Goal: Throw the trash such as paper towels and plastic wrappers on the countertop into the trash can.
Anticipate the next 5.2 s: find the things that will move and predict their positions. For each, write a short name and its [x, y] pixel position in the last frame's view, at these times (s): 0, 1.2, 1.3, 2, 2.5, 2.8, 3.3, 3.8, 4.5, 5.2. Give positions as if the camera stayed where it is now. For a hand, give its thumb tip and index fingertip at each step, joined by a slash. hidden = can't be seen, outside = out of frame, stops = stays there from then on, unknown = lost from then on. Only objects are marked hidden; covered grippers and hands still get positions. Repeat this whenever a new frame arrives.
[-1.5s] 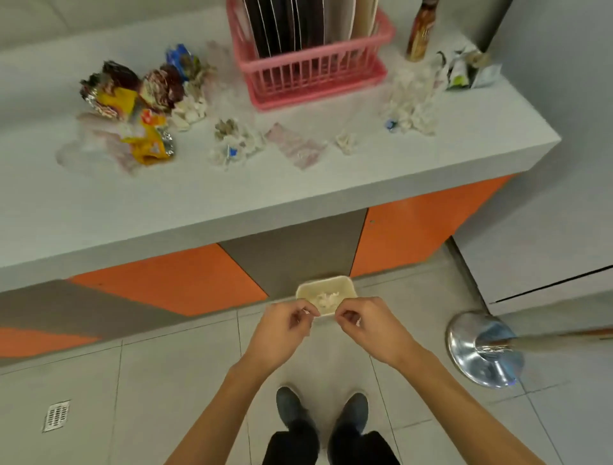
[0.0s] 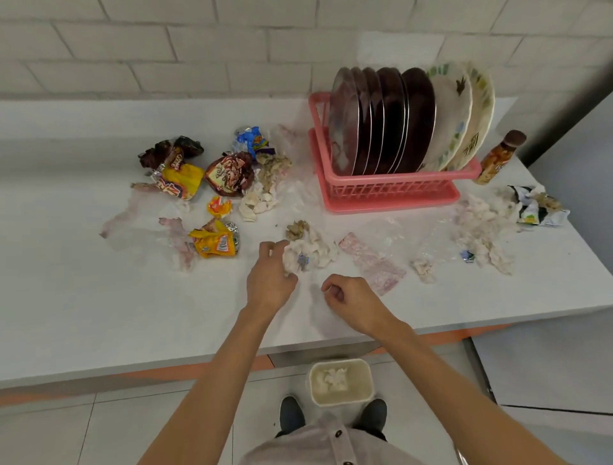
small crumpled white tissue: [297, 255] [296, 253] [304, 252] [286, 251] [328, 283] [318, 294] [353, 368] outside [350, 427] [348, 376]
ragged white tissue: [322, 249] [337, 255] [341, 259] [345, 266] [349, 288] [349, 285] [404, 361] outside [405, 437] [374, 394]
left hand: [290, 275]/[287, 245] [295, 260]/[300, 247] [300, 260]/[305, 241] [296, 255]/[287, 252] [338, 286]/[341, 274] [328, 294]/[332, 283] [364, 361]/[372, 360] outside [360, 432]/[359, 426] [340, 372]/[338, 373]
right hand: [331, 294]/[324, 293] [348, 257]/[342, 255] [353, 260]/[349, 256] [357, 266]/[353, 267] [336, 267]/[338, 274] [342, 274]/[355, 294] [395, 355]/[394, 350] [483, 454]/outside [395, 425]/[409, 439] [375, 382]/[372, 387]

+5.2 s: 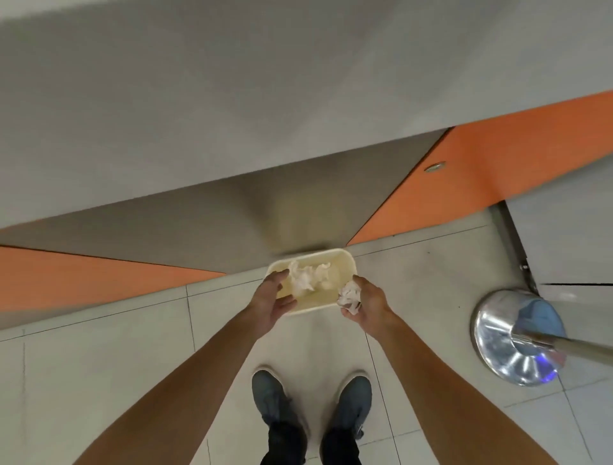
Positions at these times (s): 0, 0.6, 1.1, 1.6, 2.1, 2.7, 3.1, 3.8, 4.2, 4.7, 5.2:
left hand: [289, 273]/[290, 274] [286, 294]/[291, 295] [285, 322]/[300, 326] unknown
right hand: [351, 281]/[346, 288] [342, 277]/[335, 287] [331, 313]/[325, 333] unknown

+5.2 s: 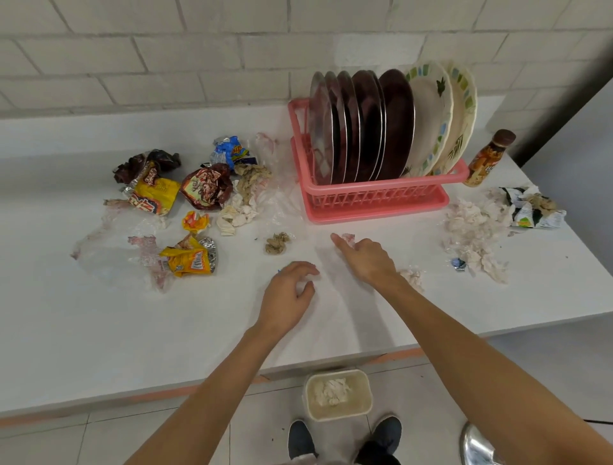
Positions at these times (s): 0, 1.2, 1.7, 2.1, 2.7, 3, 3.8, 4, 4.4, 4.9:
pink-printed plastic wrapper: [349, 240] hidden hidden hidden [281, 300] [287, 310] [312, 291] [315, 307] [345, 315] [348, 310]
clear plastic wrapper: [281, 204] [283, 198] [273, 192] [268, 193] [265, 326] [268, 329] [279, 298] [279, 308] [268, 323] [288, 326]
left hand: [307, 284]/[318, 273] [287, 227]/[283, 233] [255, 202]/[256, 210] [247, 215]/[240, 226] [250, 287]/[241, 265] [255, 298]/[259, 279] [282, 300]/[277, 268] [278, 305]/[292, 273] [267, 307]/[275, 310] [285, 304]/[288, 310]
right hand: [337, 235]/[353, 264] [358, 249]/[356, 248] [357, 252]/[356, 251] [349, 249]/[354, 268] [267, 304]/[272, 311] [267, 323]/[267, 308] [293, 278]/[292, 293] [319, 258]/[289, 290] [326, 274]/[318, 266] [332, 279]/[327, 301]

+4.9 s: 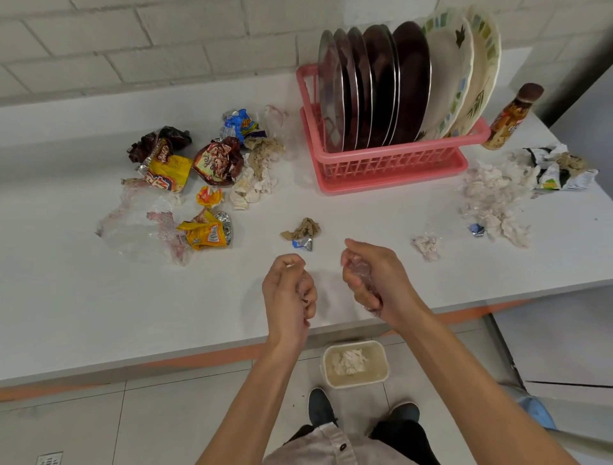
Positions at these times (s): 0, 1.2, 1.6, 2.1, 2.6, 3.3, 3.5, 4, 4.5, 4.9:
pink-printed plastic wrapper: [363, 274] [604, 460] [540, 429] hidden hidden hidden hidden [444, 450] hidden hidden
clear plastic wrapper: [304, 290] outside outside outside outside hidden hidden hidden hidden hidden
left hand: [300, 270]/[303, 275] outside [531, 459]/[539, 459] [372, 390]/[390, 445] [330, 413]/[330, 437] [348, 443]/[373, 455] [365, 455]/outside [403, 447]/[415, 445] [406, 455]/outside [379, 415]/[384, 432]
right hand: [346, 243]/[341, 265] [568, 404]/[595, 434] [503, 413]/[502, 429] [458, 380]/[473, 451] [394, 399]/[418, 457] [385, 427]/outside [389, 453]/outside [401, 464]/outside outside [434, 390]/[460, 427]

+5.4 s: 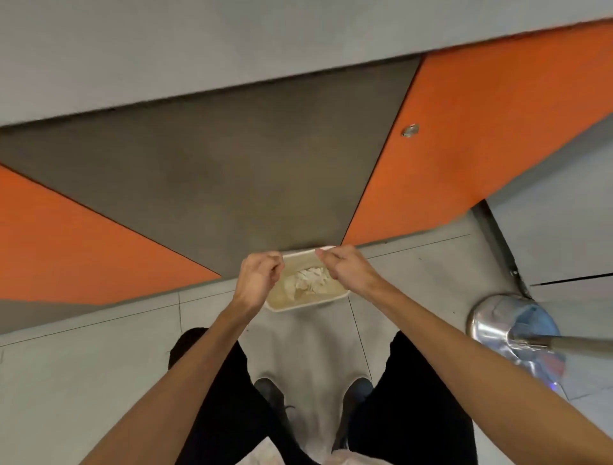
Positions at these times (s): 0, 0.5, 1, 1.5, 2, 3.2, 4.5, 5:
left hand: [277, 268]/[272, 279] [299, 285]/[309, 279] [297, 284]/[303, 273] [301, 282]/[304, 274] [293, 266]/[304, 268] unknown
right hand: [317, 250]/[337, 268] [320, 281]/[315, 268] [310, 281]/[310, 262] [321, 278]/[316, 271] [321, 274]/[316, 279] unknown

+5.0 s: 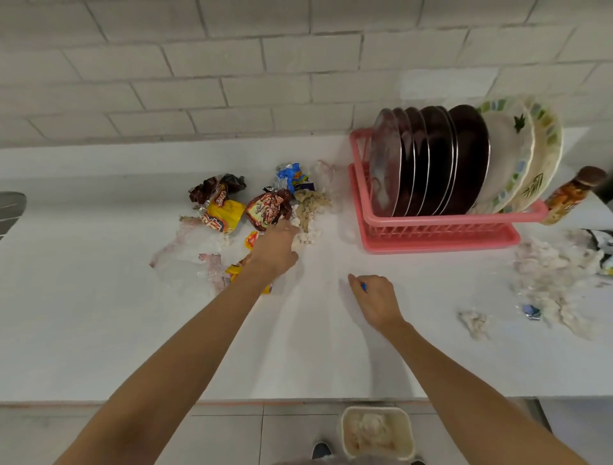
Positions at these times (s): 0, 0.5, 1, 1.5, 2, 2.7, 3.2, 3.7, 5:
small blue foil wrapper: [363, 286] [368, 290] [386, 315] [459, 417] outside [408, 438] [386, 443] stops
crumpled off-white paper towel: [296, 235] [313, 275] [333, 299] [388, 378] outside [378, 435] [372, 442] stops
left hand: [291, 254]/[295, 232] [314, 290]/[315, 270] [338, 309]/[347, 299] [404, 398]/[409, 385] outside [382, 446]/[385, 436] [373, 429]/[375, 418] [379, 434]/[383, 434] [467, 444]/[462, 409]
right hand: [353, 277]/[370, 293] [356, 283]/[371, 300] [366, 303]/[393, 328] [421, 392]/[463, 426] outside [399, 436]/[404, 442] [386, 429]/[384, 423] [390, 434]/[388, 437] outside

